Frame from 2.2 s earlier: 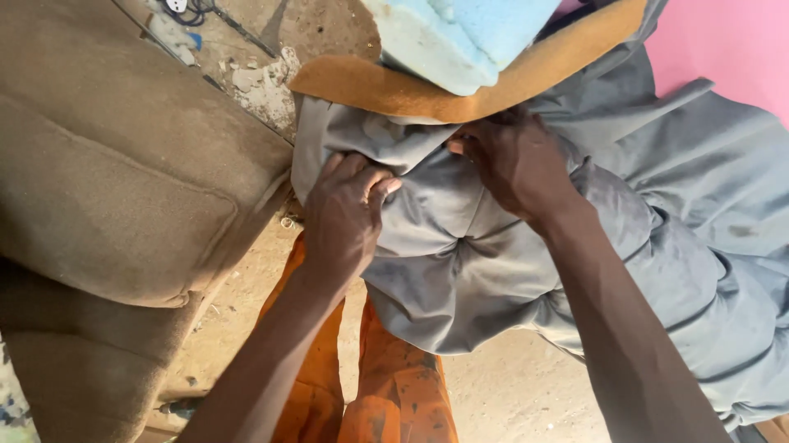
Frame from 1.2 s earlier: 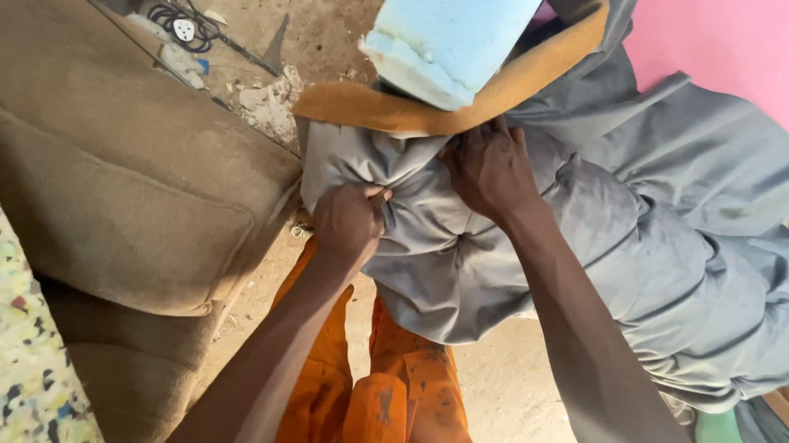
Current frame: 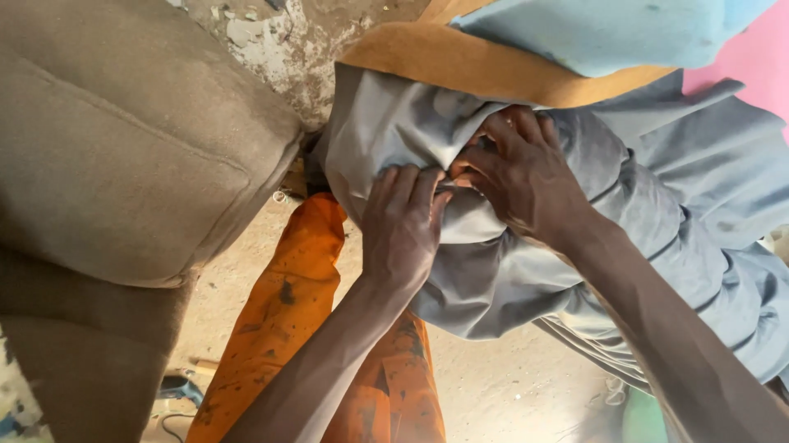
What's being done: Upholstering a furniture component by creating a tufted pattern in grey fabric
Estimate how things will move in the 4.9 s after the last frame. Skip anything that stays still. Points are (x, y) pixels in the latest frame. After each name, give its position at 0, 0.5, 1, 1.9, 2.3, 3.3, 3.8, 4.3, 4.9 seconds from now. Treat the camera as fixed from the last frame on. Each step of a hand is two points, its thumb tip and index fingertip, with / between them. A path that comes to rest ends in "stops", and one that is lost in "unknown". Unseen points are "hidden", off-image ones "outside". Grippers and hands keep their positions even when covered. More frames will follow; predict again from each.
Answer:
grey velvet upholstery fabric: (610, 197) (618, 212) (619, 226) (648, 216) (663, 224) (671, 233) (659, 235) (637, 229) (636, 240)
left hand: (452, 191)/(442, 176) (441, 181)/(436, 182) (476, 219)/(442, 169) (431, 213)/(435, 172) (437, 208)/(433, 170) (529, 167)/(539, 87) (500, 232)/(540, 111) (483, 214)/(545, 95) (488, 214)/(540, 101)
right hand: (459, 178)/(462, 169) (462, 151)/(457, 145) (567, 134)/(555, 113) (557, 151)/(560, 103) (553, 184)/(575, 130) (476, 252)/(516, 216) (516, 309)/(532, 288) (464, 293)/(457, 289) (486, 330)/(461, 332)

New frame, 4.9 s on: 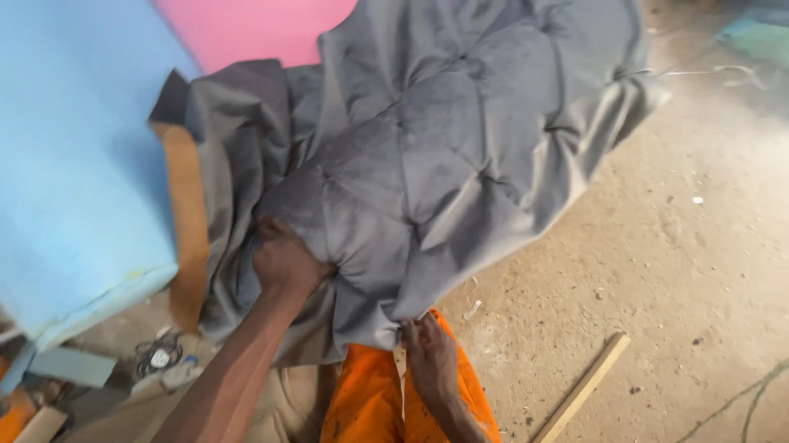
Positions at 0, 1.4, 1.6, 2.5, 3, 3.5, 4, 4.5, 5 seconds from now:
grey velvet upholstery fabric: (401, 154) (394, 151) (402, 148) (398, 146) (409, 155) (417, 171) (423, 177) (416, 172) (410, 160)
left hand: (343, 263)/(267, 213) (331, 266)/(261, 221) (331, 269)/(262, 222) (339, 267)/(267, 218) (495, 201)/(489, 190) (498, 164)/(488, 162) (491, 171)/(485, 173) (490, 187)/(469, 176) (493, 187)/(475, 173)
right hand: (406, 319)/(407, 334) (502, 227)/(491, 205) (488, 215)/(469, 182) (481, 208)/(464, 176) (493, 153)/(489, 157) (494, 151)/(487, 155) (488, 159)/(485, 151) (489, 125)/(481, 122) (550, 122)/(549, 118)

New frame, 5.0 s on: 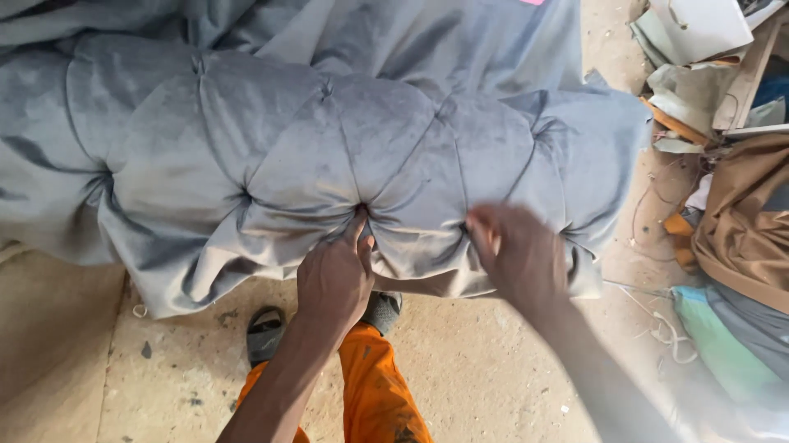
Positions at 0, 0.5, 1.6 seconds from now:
grey velvet upholstery fabric: (302, 135) (323, 124) (365, 114)
left hand: (367, 237)/(366, 212) (377, 251)/(366, 217) (492, 277)/(485, 227)
right hand: (465, 220)/(470, 216) (453, 256)/(451, 222) (501, 364)/(498, 338)

